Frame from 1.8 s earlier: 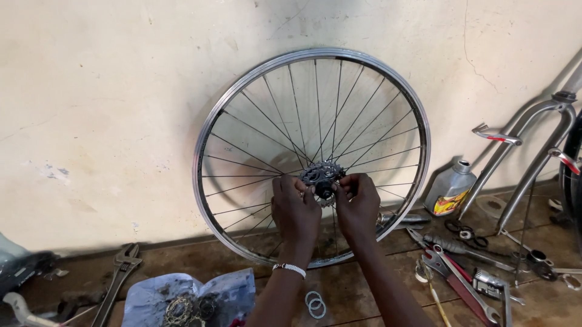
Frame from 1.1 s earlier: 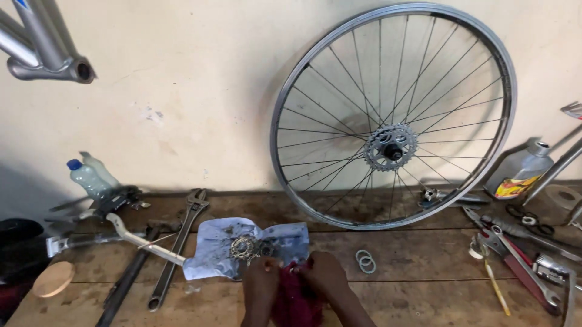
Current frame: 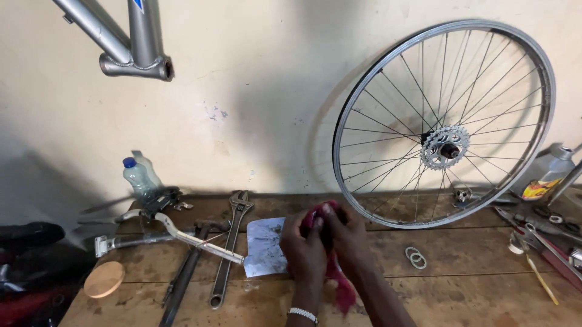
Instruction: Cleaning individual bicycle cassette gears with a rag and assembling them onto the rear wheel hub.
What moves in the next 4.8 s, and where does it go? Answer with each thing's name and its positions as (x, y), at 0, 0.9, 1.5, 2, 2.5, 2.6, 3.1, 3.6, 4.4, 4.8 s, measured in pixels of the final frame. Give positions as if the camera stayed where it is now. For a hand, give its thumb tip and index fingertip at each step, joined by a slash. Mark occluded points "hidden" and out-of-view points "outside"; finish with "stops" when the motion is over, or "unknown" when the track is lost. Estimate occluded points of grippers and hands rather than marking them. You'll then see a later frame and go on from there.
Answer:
dark red rag: (329, 250) (321, 254) (309, 234) (304, 243) (312, 237) (310, 236) (316, 241) (306, 238) (310, 240) (305, 242)
left hand: (321, 221)/(315, 212) (302, 198)/(308, 228) (309, 215)/(298, 202) (293, 209)/(301, 222) (300, 218)/(304, 216) (298, 213)/(304, 219) (308, 214)/(303, 206) (297, 213)/(287, 206) (298, 211)/(303, 218) (288, 214)/(297, 200)
right hand: (330, 205)/(324, 210) (329, 194)/(321, 214) (319, 196)/(315, 215) (314, 204)/(310, 219) (308, 203)/(309, 218) (313, 196)/(313, 221) (306, 190)/(310, 206) (314, 198)/(307, 195) (317, 201)/(315, 221) (312, 212)/(309, 218)

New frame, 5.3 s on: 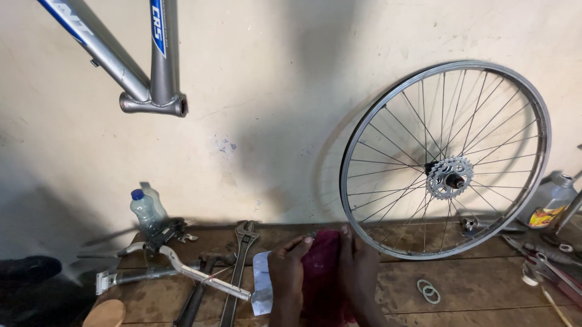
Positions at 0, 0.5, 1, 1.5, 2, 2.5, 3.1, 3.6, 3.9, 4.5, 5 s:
dark red rag: (322, 275) (333, 274) (335, 275) (343, 275) (334, 264) (331, 256) (327, 244) (329, 256) (332, 269) stops
silver cassette sprocket: hidden (313, 245) (316, 241) (300, 213) (322, 231) (316, 225) (312, 224) (311, 221) (314, 231) (313, 237) (318, 237)
left hand: (309, 240)/(308, 233) (310, 249)/(316, 241) (318, 239)/(321, 237) (297, 219)/(287, 212) (327, 231)/(328, 223) (325, 230)/(320, 222) (313, 227)/(312, 224) (316, 229)/(310, 225) (318, 228)/(308, 216) (320, 234)/(314, 228) (329, 230)/(318, 220)
right hand: (345, 227)/(342, 249) (339, 233)/(345, 237) (338, 233)/(334, 230) (367, 230)/(349, 236) (346, 208)/(338, 223) (339, 203)/(333, 223) (338, 207)/(326, 225) (341, 209)/(328, 222) (331, 215)/(325, 219) (344, 210)/(331, 225) (342, 207)/(339, 221)

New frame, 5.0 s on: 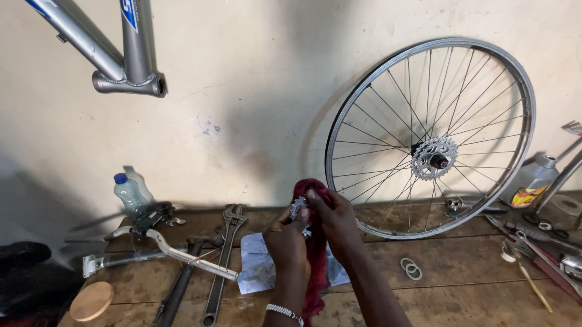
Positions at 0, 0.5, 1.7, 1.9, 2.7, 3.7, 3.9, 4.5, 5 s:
dark red rag: (315, 243) (316, 238) (308, 251) (304, 246) (323, 236) (319, 253) (319, 269) (338, 265) (347, 233)
silver cassette sprocket: (300, 215) (302, 208) (312, 197) (315, 199) (322, 194) (324, 215) (323, 219) (333, 223) (312, 198)
left hand: (310, 208)/(301, 199) (311, 203)/(299, 197) (305, 219)/(303, 215) (290, 211)/(295, 194) (312, 201)/(311, 190) (298, 217)/(292, 207) (308, 208)/(312, 201) (327, 215)/(326, 211) (306, 231)/(312, 222)
right hand: (324, 186)/(321, 200) (331, 178)/(318, 191) (323, 190)/(320, 189) (324, 192)/(324, 186) (338, 194)/(339, 198) (356, 201)/(337, 217) (357, 193)/(342, 225) (366, 202)/(346, 224) (386, 195)/(369, 187)

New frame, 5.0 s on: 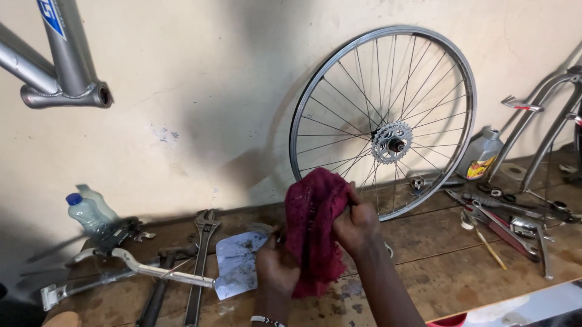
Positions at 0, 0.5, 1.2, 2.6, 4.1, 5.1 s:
dark red rag: (315, 227) (292, 236) (278, 221) (294, 247) (330, 261) (330, 261)
silver cassette sprocket: (277, 198) (255, 177) hidden hidden (371, 188) (412, 139)
left hand: (275, 230)/(280, 221) (271, 191)/(267, 189) (272, 216)/(270, 212) (287, 206)/(290, 210) (364, 181)/(359, 177) (399, 144)/(395, 138)
right hand: (348, 186)/(332, 180) (309, 271)/(308, 272) (281, 193)/(282, 192) (284, 204)/(291, 209) (392, 188)/(384, 190) (430, 130)/(424, 126)

